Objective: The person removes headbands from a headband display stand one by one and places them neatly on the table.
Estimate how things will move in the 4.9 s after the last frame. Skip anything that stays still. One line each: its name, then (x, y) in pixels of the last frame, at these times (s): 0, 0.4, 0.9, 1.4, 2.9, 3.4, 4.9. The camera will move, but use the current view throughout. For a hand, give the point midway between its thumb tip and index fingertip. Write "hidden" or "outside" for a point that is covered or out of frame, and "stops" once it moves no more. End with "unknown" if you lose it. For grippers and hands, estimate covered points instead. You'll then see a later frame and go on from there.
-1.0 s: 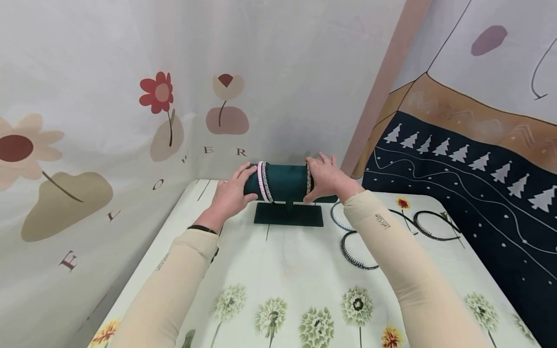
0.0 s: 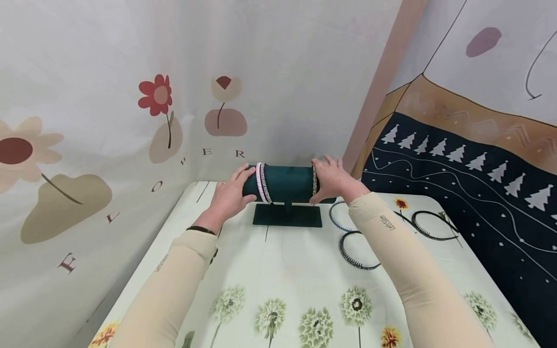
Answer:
dark toothed headband with beige trim: (314, 182) (318, 181) (323, 181) (327, 182) (390, 208) (426, 232) (402, 259)

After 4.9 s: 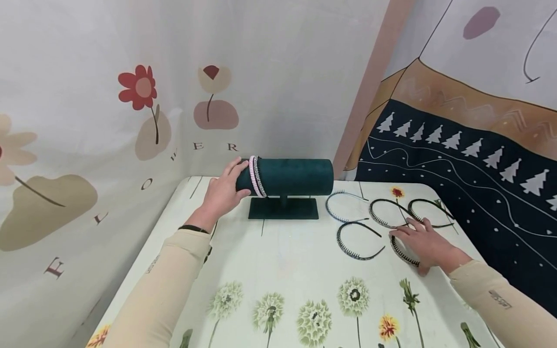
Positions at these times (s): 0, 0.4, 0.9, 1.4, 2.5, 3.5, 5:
right hand: (400, 255) (395, 251) (394, 251) (393, 252) (393, 250) (394, 249) (396, 242)

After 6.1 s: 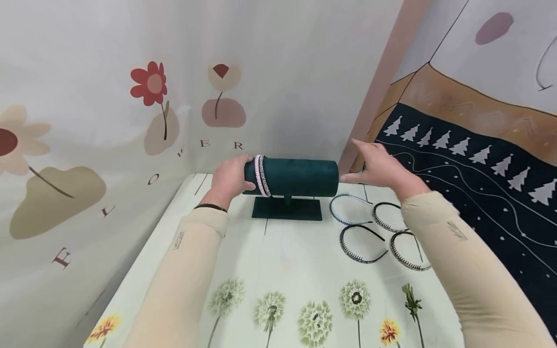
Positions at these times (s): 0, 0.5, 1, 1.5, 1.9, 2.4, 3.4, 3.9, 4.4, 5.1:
black toothed headband with silver trim: (263, 175) (263, 175) (263, 175) (268, 174) (272, 174) (288, 172) (309, 175) (292, 175) (294, 176) (331, 176)
right hand: (340, 160) (272, 166) (253, 173) unknown

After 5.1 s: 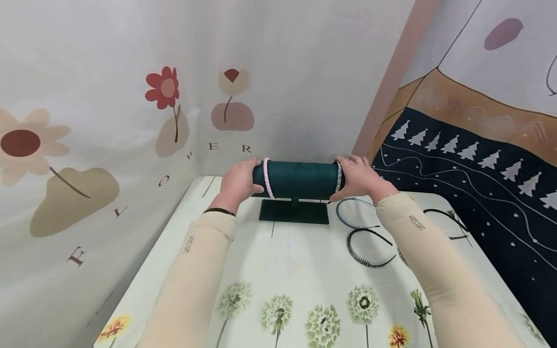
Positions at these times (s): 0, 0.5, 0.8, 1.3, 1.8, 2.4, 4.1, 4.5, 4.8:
black toothed headband with silver trim: (339, 179) (357, 185) (369, 192) (397, 200) (444, 209) (467, 234) (458, 253) stops
right hand: (325, 178) (346, 184) (358, 186) (396, 196) (441, 210) (464, 239) (457, 258) (446, 255) (446, 255)

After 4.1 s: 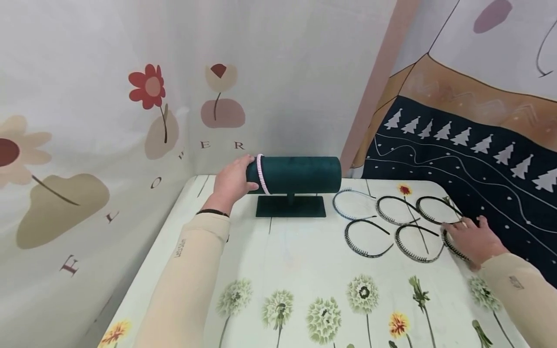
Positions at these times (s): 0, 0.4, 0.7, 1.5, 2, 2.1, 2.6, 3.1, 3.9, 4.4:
black toothed headband with silver trim: (453, 244) (456, 243) (456, 243) (470, 246) stops
right hand: (452, 245) (442, 243) (442, 243) (401, 198) (344, 157) (331, 155) (274, 164) (254, 175) (252, 177) (257, 175)

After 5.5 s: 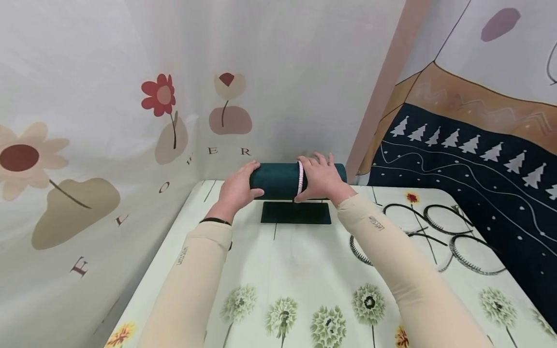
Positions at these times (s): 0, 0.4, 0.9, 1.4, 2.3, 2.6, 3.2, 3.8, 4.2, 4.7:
pink headband: (300, 179) (305, 178) (304, 179) (303, 178) (314, 178) (327, 178) (331, 177) (329, 179) (335, 178) (352, 176)
right hand: (289, 178) (292, 178) (289, 175) (288, 174) (299, 177) (312, 178) (318, 177) (318, 180) (322, 179) (337, 181)

